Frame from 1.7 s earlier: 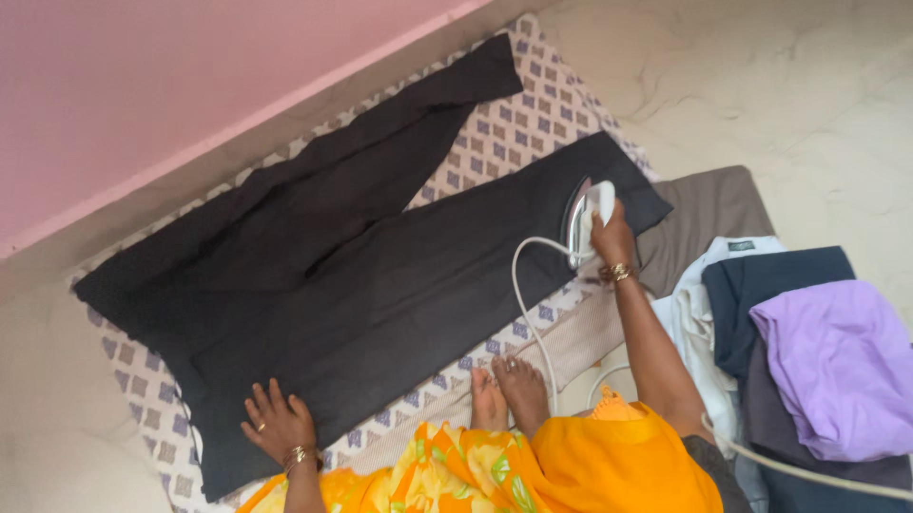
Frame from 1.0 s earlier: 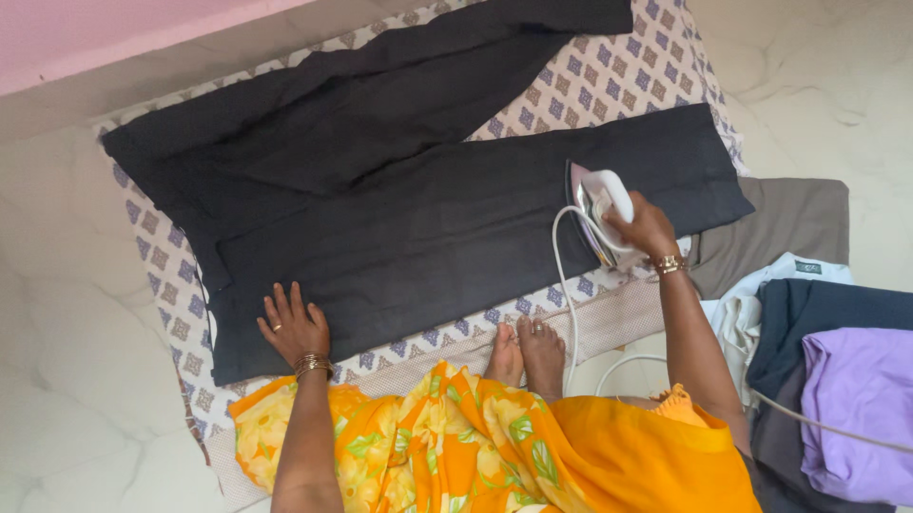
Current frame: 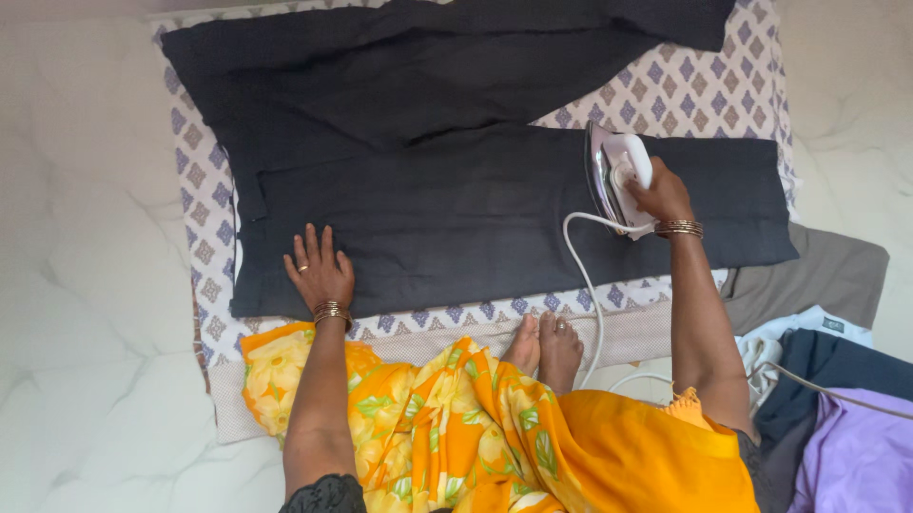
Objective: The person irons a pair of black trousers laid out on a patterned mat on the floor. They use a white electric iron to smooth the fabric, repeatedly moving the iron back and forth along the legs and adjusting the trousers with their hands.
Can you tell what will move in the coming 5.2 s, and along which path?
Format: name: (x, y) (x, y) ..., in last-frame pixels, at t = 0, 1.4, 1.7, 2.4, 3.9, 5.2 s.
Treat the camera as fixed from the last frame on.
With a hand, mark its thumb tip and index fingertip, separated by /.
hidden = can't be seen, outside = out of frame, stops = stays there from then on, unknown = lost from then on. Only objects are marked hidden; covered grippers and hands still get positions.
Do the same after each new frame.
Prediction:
white electric iron: (619, 180) (486, 191) (450, 300) (626, 208) (736, 247) (720, 184)
right hand: (625, 186)/(639, 177) (501, 199)/(506, 179) (464, 306)/(462, 285) (626, 213)/(644, 204) (760, 237)/(769, 243) (739, 166)/(741, 164)

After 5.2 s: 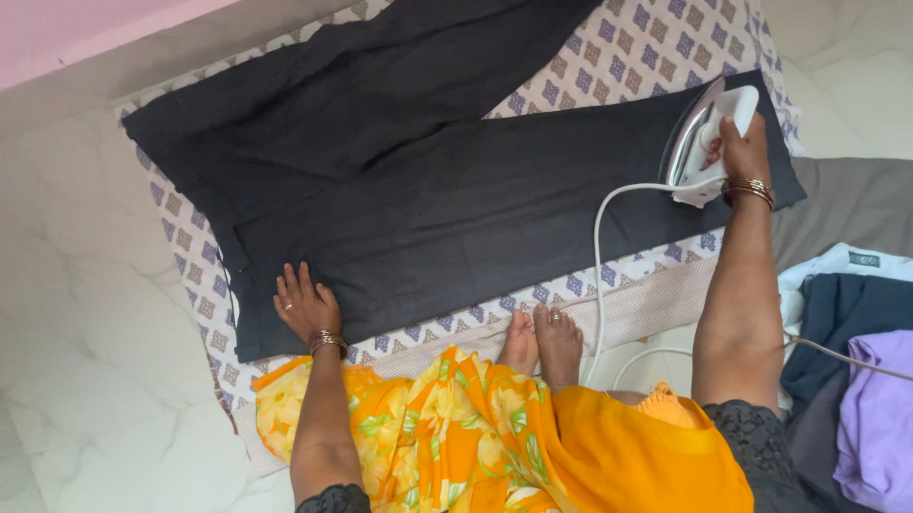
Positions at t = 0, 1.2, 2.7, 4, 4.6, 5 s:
white electric iron: (708, 141) (646, 162) (423, 208) (613, 193) (552, 222) (503, 244)
left hand: (318, 285)/(301, 264) (321, 292)/(304, 270) (324, 296)/(305, 274) (328, 297)/(307, 276) (262, 338)/(246, 343) (264, 338)/(254, 343)
right hand: (724, 119)/(727, 115) (653, 149)/(655, 134) (416, 199)/(420, 168) (616, 199)/(625, 178) (566, 221)/(566, 200) (523, 230)/(507, 226)

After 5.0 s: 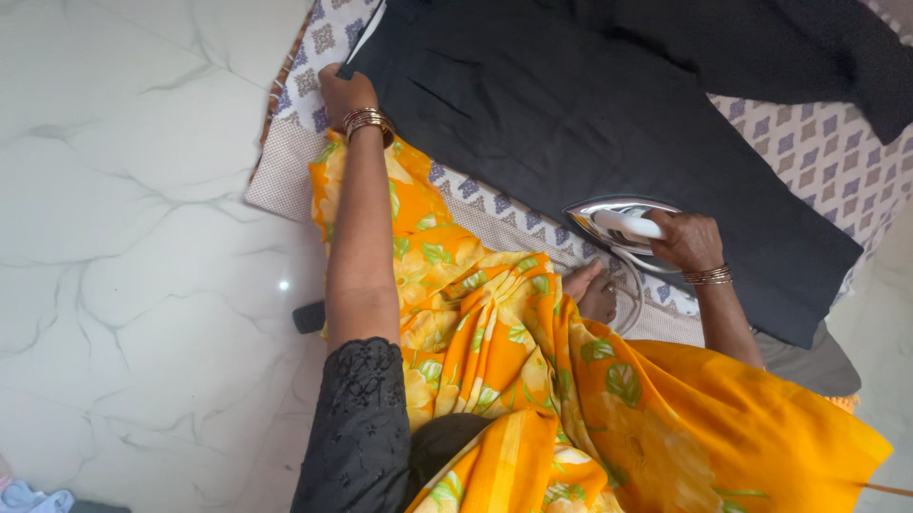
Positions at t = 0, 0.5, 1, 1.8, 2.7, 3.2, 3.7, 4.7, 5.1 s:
white electric iron: (625, 229) (585, 211) (557, 205) (524, 195) (543, 174) (548, 110) (665, 169) (749, 271) (796, 304)
left hand: (355, 76)/(335, 68) (354, 86)/(335, 70) (353, 90)/(335, 76) (347, 71)/(328, 62) (425, 60)/(418, 43) (477, 66)/(464, 38) (483, 79)/(474, 39) (588, 158)/(595, 125) (587, 164)/(597, 133)
right hand: (654, 236)/(648, 222) (614, 215)/(606, 203) (582, 211)/(580, 197) (550, 200)/(545, 187) (553, 195)/(559, 157) (553, 104)/(585, 73) (679, 159)/(716, 147) (771, 264)/(799, 272) (821, 298)/(848, 314)

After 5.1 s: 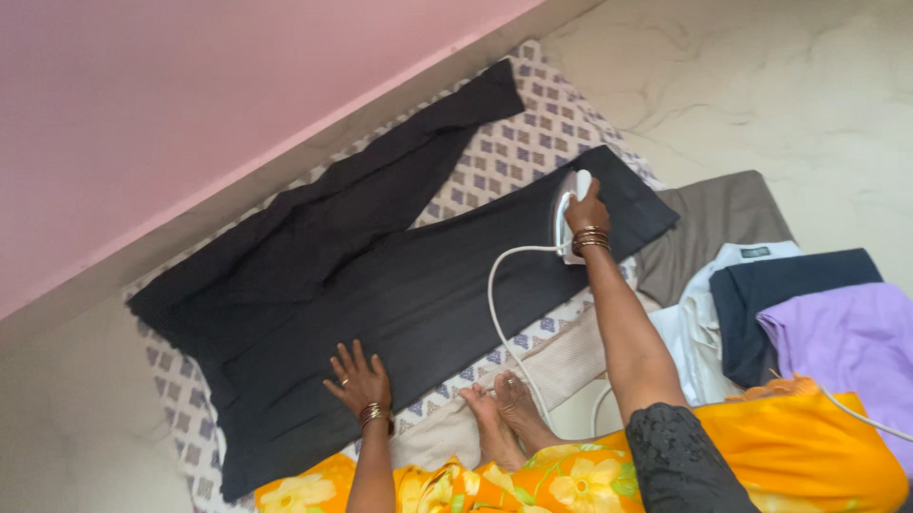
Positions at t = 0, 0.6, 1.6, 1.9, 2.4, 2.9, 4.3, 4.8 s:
white electric iron: (572, 214) (590, 202) (641, 229) (610, 232) (602, 199) (641, 233) (558, 235) (552, 216)
right hand: (570, 197)/(595, 178) (594, 188)/(620, 172) (648, 212)/(684, 201) (614, 217)/(644, 198) (608, 183)/(633, 164) (647, 214)/(684, 204) (558, 224)/(559, 196) (550, 204)/(557, 178)

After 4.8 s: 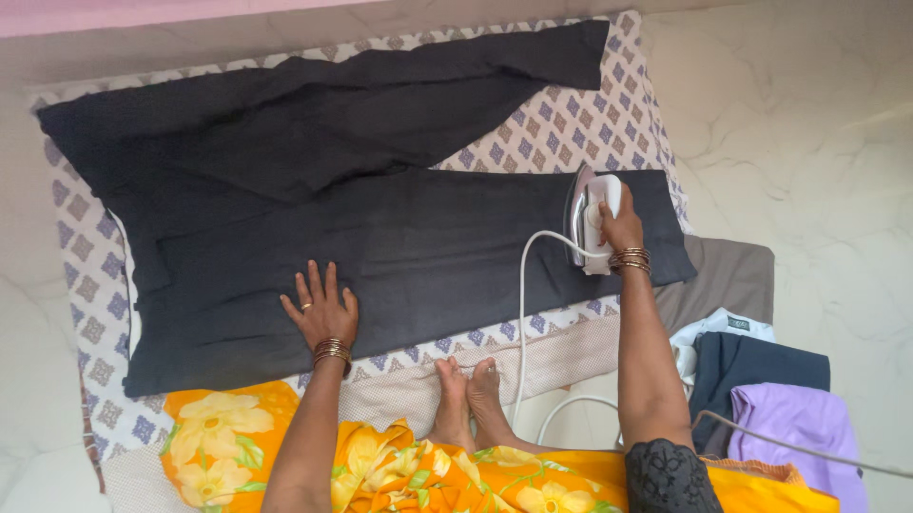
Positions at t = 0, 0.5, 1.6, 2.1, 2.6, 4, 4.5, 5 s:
white electric iron: (595, 218) (540, 250) (637, 242) (566, 245) (414, 263) (562, 240) (596, 236) (610, 211)
left hand: (344, 291)/(329, 263) (342, 296)/(327, 268) (341, 291)/(324, 263) (338, 312)/(319, 286) (334, 311)/(318, 285) (330, 305)/(314, 277) (328, 302)/(313, 274) (329, 298)/(313, 269)
right hand: (600, 206)/(617, 184) (546, 244)/(554, 213) (649, 219)/(680, 208) (567, 224)/(591, 202) (416, 251)/(426, 217) (572, 225)/(593, 209) (610, 218)/(630, 214) (623, 195)/(643, 191)

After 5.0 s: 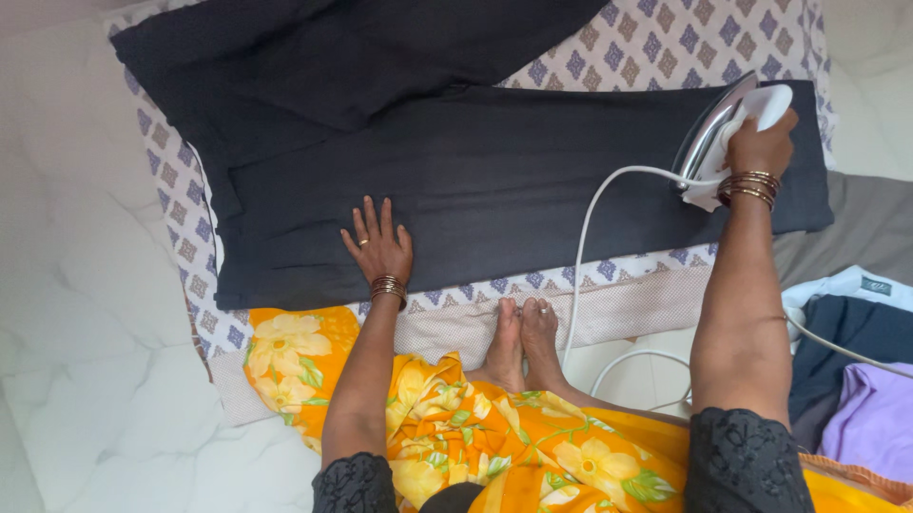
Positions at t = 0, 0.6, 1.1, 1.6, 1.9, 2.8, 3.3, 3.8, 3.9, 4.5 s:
white electric iron: (729, 140) (739, 127) (724, 210) (734, 171) (748, 148) (680, 191) (597, 169) (490, 145) (458, 150) (337, 165)
left hand: (400, 228)/(386, 199) (403, 225)/(388, 198) (408, 234)/(395, 209) (408, 237)/(395, 210) (409, 235)/(396, 209) (405, 251)/(393, 223) (344, 283)/(327, 254) (281, 258)/(258, 253) (266, 254)/(245, 258) (258, 251)/(246, 255)
right hand: (751, 119)/(781, 113) (761, 103)/(798, 100) (745, 188)/(772, 195) (759, 152)/(781, 161) (768, 124)/(797, 128) (680, 179)/(696, 172) (614, 161)/(616, 145) (499, 133)/(500, 118) (467, 135)/(468, 122) (341, 151)/(338, 138)

